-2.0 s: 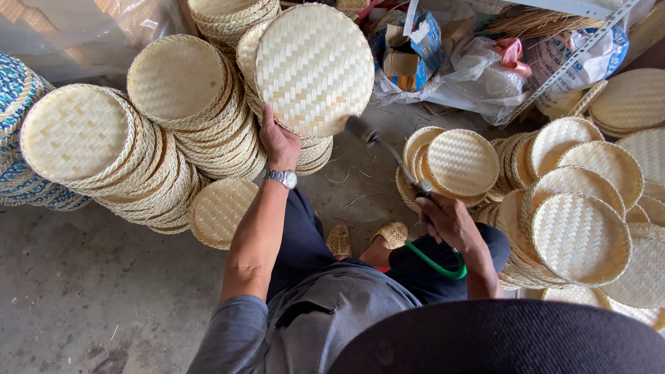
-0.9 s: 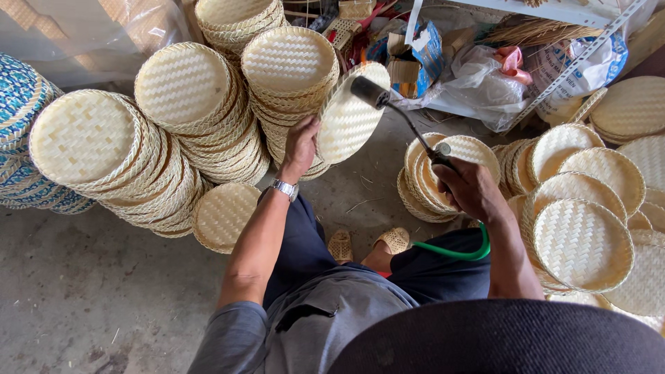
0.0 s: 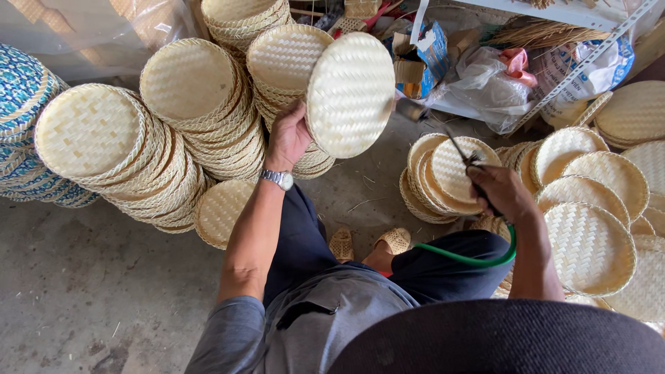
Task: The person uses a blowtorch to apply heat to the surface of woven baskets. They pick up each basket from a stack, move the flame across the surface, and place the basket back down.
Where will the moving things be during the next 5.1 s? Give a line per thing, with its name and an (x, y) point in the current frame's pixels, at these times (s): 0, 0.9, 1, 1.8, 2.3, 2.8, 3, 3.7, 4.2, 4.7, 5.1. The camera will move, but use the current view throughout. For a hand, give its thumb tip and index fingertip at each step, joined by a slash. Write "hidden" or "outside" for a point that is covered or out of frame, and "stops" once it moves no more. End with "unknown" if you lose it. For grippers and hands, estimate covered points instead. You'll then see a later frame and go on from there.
blowtorch with green hose: (468, 163) (474, 137) (458, 138) (473, 156) (489, 178) (470, 159) (481, 157) (490, 160) (489, 156) (492, 159) (415, 175)
round woven bamboo basket: (351, 96) (357, 104) (356, 105) (212, 188) (229, 202) (224, 203) (223, 209) stops
round woven bamboo basket: (463, 168) (463, 168) (463, 168) (463, 168) (463, 168) (463, 168) (463, 168) (463, 168) (467, 169) (394, 76) (310, 45)
left hand: (300, 104)/(309, 95) (318, 109)/(324, 104) (322, 108)/(327, 104) (226, 223)/(226, 212) (245, 235)/(249, 225) (245, 224)/(240, 208) (266, 184)/(255, 167) (444, 184)/(440, 183) (442, 179)/(436, 180) (370, 118)/(360, 118) (296, 99)/(288, 101)
right hand: (472, 169)/(469, 188) (477, 147)/(478, 171) (465, 153)/(468, 175) (477, 170)/(472, 181) (486, 181)/(483, 189) (469, 174)/(466, 185) (477, 164)/(472, 173) (483, 169)/(477, 177) (482, 164)/(475, 172) (492, 166)/(479, 177) (416, 187)/(416, 202)

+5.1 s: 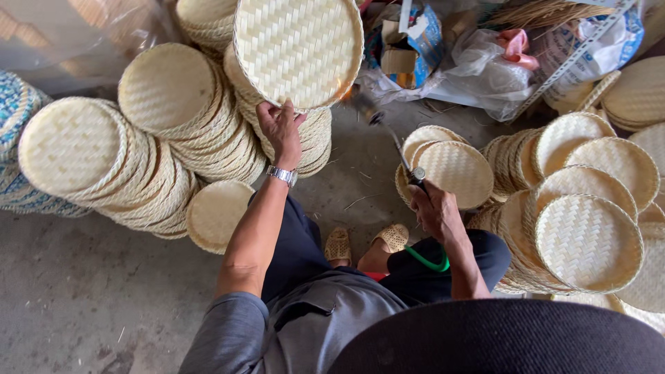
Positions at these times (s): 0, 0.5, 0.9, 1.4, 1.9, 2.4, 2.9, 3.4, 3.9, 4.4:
blowtorch with green hose: (412, 177) (405, 167) (410, 159) (422, 146) (431, 138) (431, 135) (403, 138) (398, 156) (434, 138) (441, 138)
round woven bamboo basket: (298, 45) (284, 46) (287, 50) (299, 61) (310, 76) (321, 93) (342, 104) (352, 105) (366, 124) (380, 175)
left hand: (286, 102)/(279, 104) (271, 107)/(264, 112) (271, 110)/(263, 111) (274, 116)/(267, 117) (276, 120)/(268, 119) (285, 127)/(277, 127) (307, 130)/(299, 127) (316, 139)/(310, 138) (347, 176)/(346, 166) (337, 146)/(337, 133)
right hand: (413, 189)/(414, 204) (406, 179)/(407, 191) (413, 167)/(415, 180) (425, 155)/(425, 172) (435, 147)/(436, 169) (433, 145)/(434, 169) (412, 149)/(416, 168) (399, 166)/(401, 180) (409, 152)/(420, 157) (428, 162)/(438, 160)

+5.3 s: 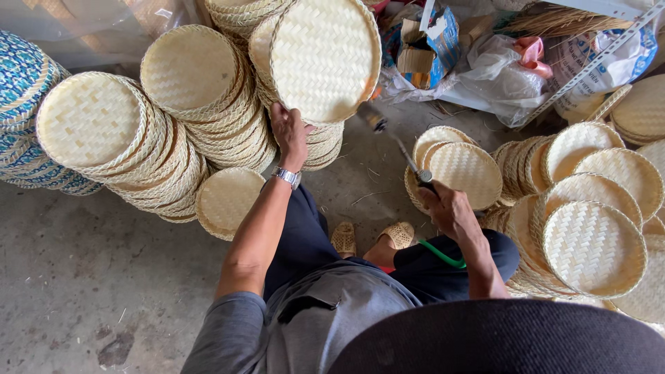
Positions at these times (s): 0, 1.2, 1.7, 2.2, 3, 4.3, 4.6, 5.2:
blowtorch with green hose: (420, 178) (436, 151) (439, 143) (418, 136) (449, 157) (435, 180) (432, 179) (421, 195)
round woven bamboo basket: (324, 57) (319, 82) (328, 90) (354, 110) (382, 151) (362, 122) (359, 121) (353, 80)
left hand: (298, 109)/(291, 110) (289, 128)/(284, 122) (293, 130)/(290, 130) (315, 138)/(315, 133) (346, 171)/(357, 140) (333, 120)/(338, 129) (329, 122)/(334, 129) (306, 106)/(312, 99)
right hand: (421, 190)/(422, 192) (440, 159)/(443, 179) (443, 150)/(447, 173) (423, 147)/(426, 166) (449, 169)/(444, 185) (442, 189)/(442, 208) (438, 188)/(438, 207) (427, 203)/(431, 220)

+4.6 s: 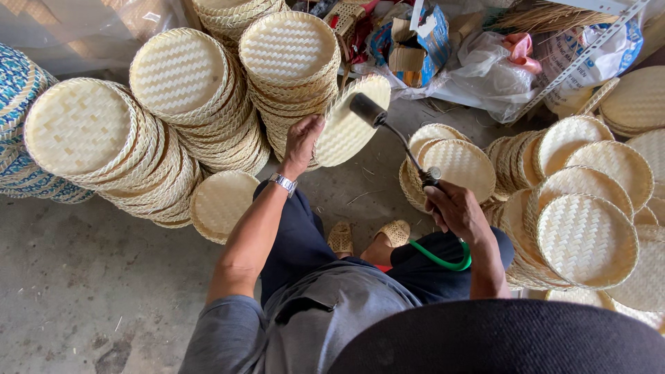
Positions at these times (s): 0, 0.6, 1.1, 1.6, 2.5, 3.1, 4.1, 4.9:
blowtorch with green hose: (425, 177) (414, 193) (426, 189) (447, 172) (450, 162) (449, 162) (436, 162) (445, 188)
round woven bamboo basket: (351, 121) (345, 79) (319, 65) (317, 66) (320, 86) (329, 103) (355, 121) (344, 83)
left hand: (321, 121)/(327, 128) (298, 106)/(304, 99) (267, 100)/(275, 88) (255, 96)/(264, 85) (259, 91)/(262, 93) (273, 99)/(283, 99) (314, 117)/(321, 113) (290, 99)/(295, 89)
right hand: (431, 186)/(431, 205) (420, 201)/(424, 218) (430, 199)/(432, 217) (448, 186)/(447, 205) (455, 173)/(454, 196) (457, 173)/(455, 195) (439, 176)/(441, 196) (449, 194)/(451, 216)

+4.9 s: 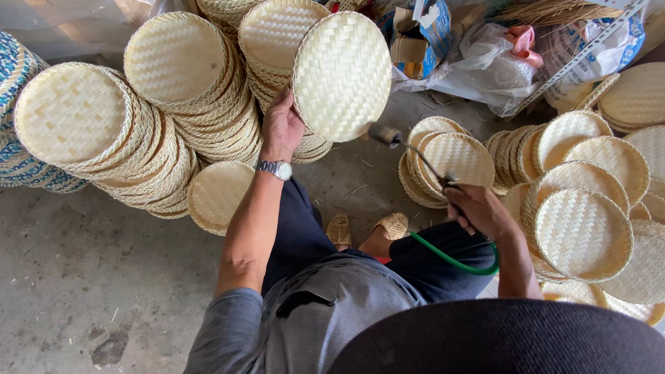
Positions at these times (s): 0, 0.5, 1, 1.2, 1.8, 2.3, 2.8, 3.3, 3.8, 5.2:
blowtorch with green hose: (444, 182) (423, 170) (463, 160) (453, 156) (453, 163) (452, 158) (487, 137) (486, 141) (487, 142) (403, 161)
round woven bamboo basket: (342, 77) (353, 98) (238, 136) (214, 177) (216, 189) (214, 194) (206, 200) stops
round woven bamboo basket: (458, 164) (458, 164) (458, 164) (458, 164) (458, 164) (458, 164) (458, 164) (458, 164) (457, 175) (273, 31)
left hand: (288, 93)/(293, 82) (308, 105)/(311, 95) (200, 174)/(197, 159) (215, 208)/(216, 198) (238, 218)/(241, 211) (241, 210)/(234, 197) (368, 166)/(368, 154) (429, 169)/(425, 153) (433, 167)/(426, 165) (264, 97)/(252, 103)
right hand: (448, 188)/(450, 211) (435, 180)/(438, 198) (466, 170)/(459, 182) (456, 167)/(450, 184) (456, 177)/(456, 184) (453, 172)/(447, 181) (482, 145)/(476, 155) (474, 150)/(470, 158) (477, 149)/(472, 158) (404, 173)/(404, 184)

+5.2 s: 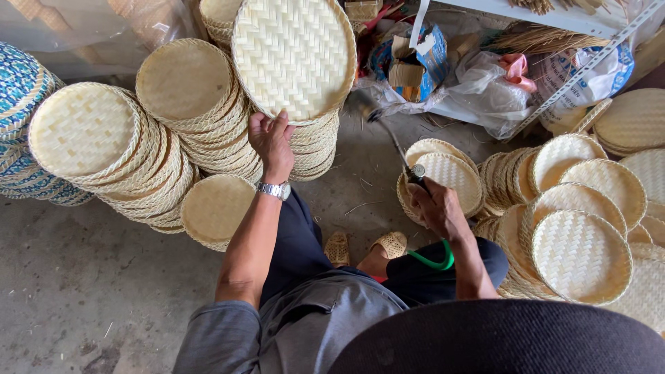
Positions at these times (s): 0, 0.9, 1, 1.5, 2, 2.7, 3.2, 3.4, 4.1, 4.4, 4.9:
blowtorch with green hose: (412, 176) (430, 161) (436, 154) (444, 148) (446, 150) (441, 150) (444, 151) (442, 179) (449, 152) (470, 147) (448, 153)
round woven bamboo basket: (294, 54) (308, 78) (310, 76) (324, 95) (338, 107) (357, 112) (353, 117) (346, 111) (385, 132) (399, 156) (386, 187)
left hand: (283, 113)/(271, 118) (277, 120)/(272, 117) (277, 121)/(272, 115) (285, 125)/(281, 114) (301, 127)/(300, 117) (321, 129)/(320, 116) (316, 134)/(315, 125) (310, 141)/(308, 136) (366, 184)/(362, 179) (344, 168)/(331, 154) (362, 151)/(366, 141)
right hand: (412, 186)/(412, 197) (433, 170)/(436, 191) (438, 165)/(439, 187) (448, 160)/(448, 182) (448, 156)/(448, 178) (446, 160)/(446, 184) (445, 163)/(442, 184) (445, 187)/(440, 202) (423, 162)/(433, 169) (445, 164)/(457, 165) (433, 179)/(442, 172)

